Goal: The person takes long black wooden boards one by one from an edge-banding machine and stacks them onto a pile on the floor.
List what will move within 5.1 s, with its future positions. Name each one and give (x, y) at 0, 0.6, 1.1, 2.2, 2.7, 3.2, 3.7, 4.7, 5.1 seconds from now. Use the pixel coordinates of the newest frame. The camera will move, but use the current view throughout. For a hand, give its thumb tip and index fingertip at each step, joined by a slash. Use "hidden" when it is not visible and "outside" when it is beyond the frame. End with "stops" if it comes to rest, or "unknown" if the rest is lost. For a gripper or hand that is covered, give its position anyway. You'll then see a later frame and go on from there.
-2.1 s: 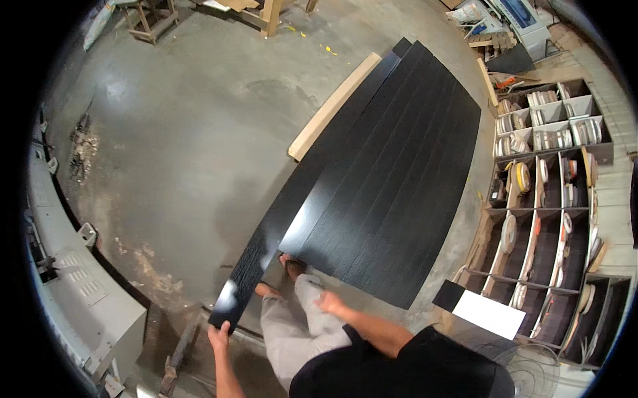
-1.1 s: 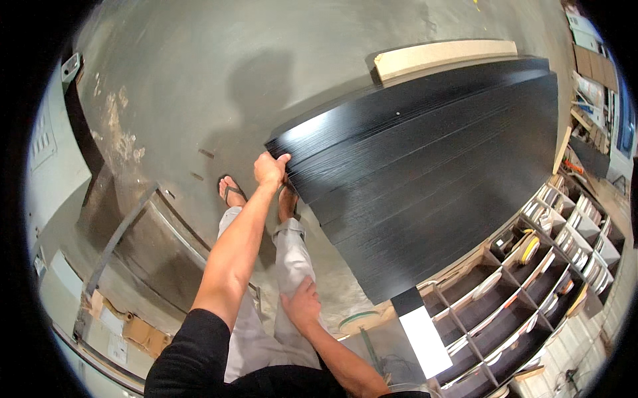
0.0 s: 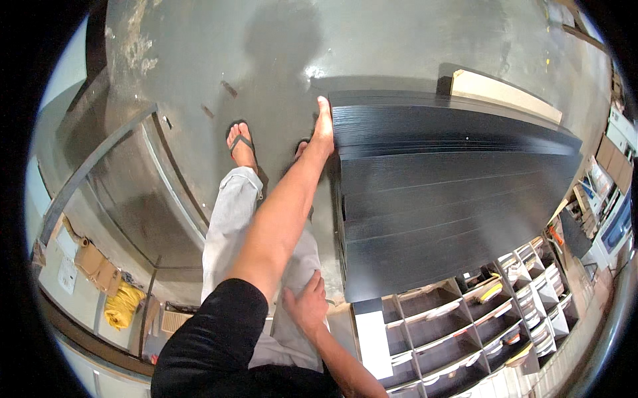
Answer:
long black wooden board: (461, 125) (481, 126) stops
left hand: (319, 98)/(334, 108) (303, 97)/(317, 113) (303, 95)/(313, 117) (324, 182)/(320, 181) (348, 204)/(331, 194) (210, 238)/(208, 235) (201, 239)/(193, 224) (257, 331)/(243, 305) (261, 335)/(254, 310)
right hand: (288, 291)/(321, 272) (293, 294)/(326, 274) (303, 295)/(334, 271) (299, 287)/(331, 266) (295, 286)/(326, 268) (307, 260)/(331, 243) (340, 240)/(349, 227) outside outside

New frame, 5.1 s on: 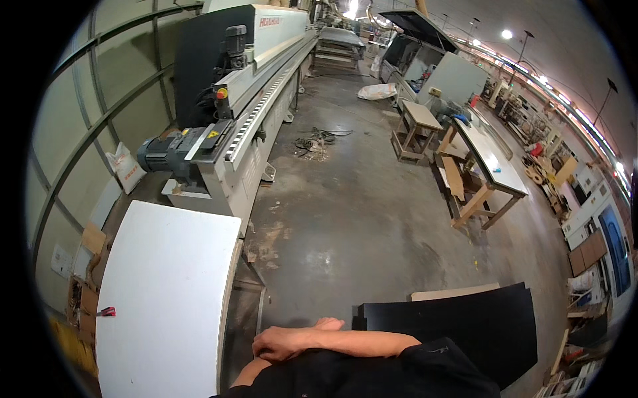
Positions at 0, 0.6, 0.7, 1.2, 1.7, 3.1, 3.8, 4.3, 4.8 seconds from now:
left hand: (342, 336)/(341, 328) (343, 337)/(345, 331) (343, 339)/(344, 331) (340, 339)/(339, 331) (336, 341)/(334, 333) (341, 339)/(336, 333) (323, 326)/(323, 313) (211, 284)/(194, 275) unknown
right hand: (266, 357)/(261, 356) (266, 358)/(259, 356) (266, 358)/(259, 356) (269, 363)/(262, 360) (273, 363)/(260, 358) (268, 363)/(259, 361) (271, 342)/(262, 336) (332, 324)/(333, 326) (314, 331)/(316, 333)

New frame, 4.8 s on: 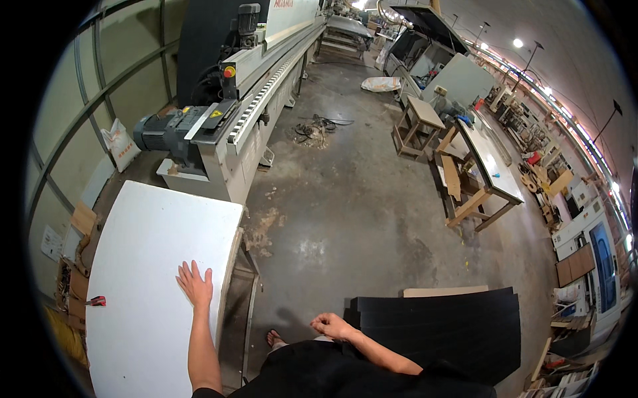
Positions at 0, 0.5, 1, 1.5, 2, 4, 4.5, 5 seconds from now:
right hand: (313, 325)/(313, 326) (303, 332)/(304, 333) (302, 333)/(302, 334) (305, 284)/(300, 281) unknown

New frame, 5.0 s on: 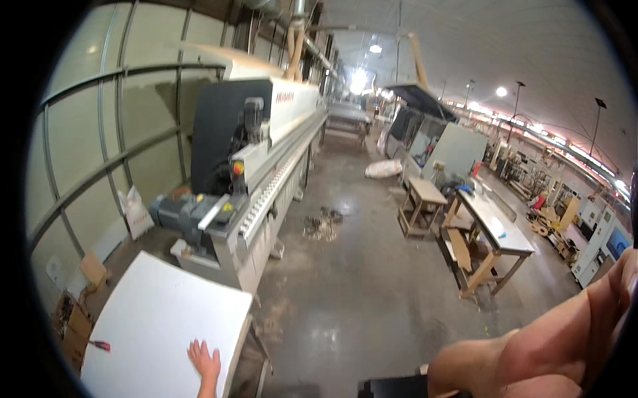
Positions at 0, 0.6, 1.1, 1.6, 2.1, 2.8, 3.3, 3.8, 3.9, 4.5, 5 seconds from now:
left hand: (216, 353)/(204, 343) (217, 355)/(204, 345) (224, 356)/(212, 346) (322, 387)/(318, 367) (294, 357)/(290, 343) (289, 368)/(286, 352) (292, 388)/(290, 372) (291, 384)/(288, 367) (293, 388)/(292, 372) (280, 375)/(283, 368) (276, 370)/(271, 363)

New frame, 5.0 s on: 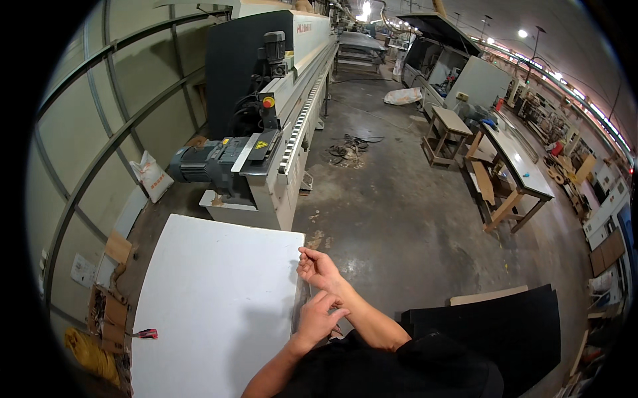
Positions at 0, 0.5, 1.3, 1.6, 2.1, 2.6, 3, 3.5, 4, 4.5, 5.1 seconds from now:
left hand: (347, 311)/(341, 304) (338, 308)/(331, 303) (335, 305)/(329, 303) (335, 307)/(330, 304) (336, 310)/(332, 307) (335, 309)/(331, 307) (336, 309)/(331, 307) (332, 297)/(331, 294) (318, 301)/(323, 282) (336, 312)/(340, 299) (390, 309)/(395, 302)
right hand: (306, 250)/(300, 250) (297, 255)/(291, 255) (294, 256)/(289, 256) (294, 257)/(289, 258) (295, 260)/(290, 260) (294, 258)/(290, 259) (296, 256)/(290, 257) (294, 239)/(289, 239) (287, 223)/(282, 221) (289, 231)/(284, 231) (239, 385)/(244, 387)

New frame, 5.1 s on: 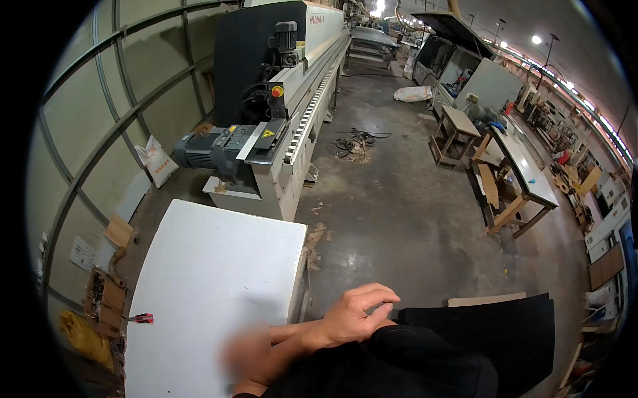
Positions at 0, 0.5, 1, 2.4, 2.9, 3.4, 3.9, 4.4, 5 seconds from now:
left hand: (389, 306)/(395, 300) (384, 308)/(389, 303) (380, 309)/(386, 304) (395, 328)/(401, 321) (393, 328)/(398, 321) (391, 325)/(395, 320) (392, 321)/(395, 317) (393, 319)/(395, 316) (391, 312)/(394, 309)
right hand: (230, 375)/(236, 377) (240, 384)/(249, 383) (238, 382)/(247, 379) outside outside outside/(237, 393) (237, 391)/(248, 386) (238, 389)/(248, 382) (244, 385)/(252, 380)

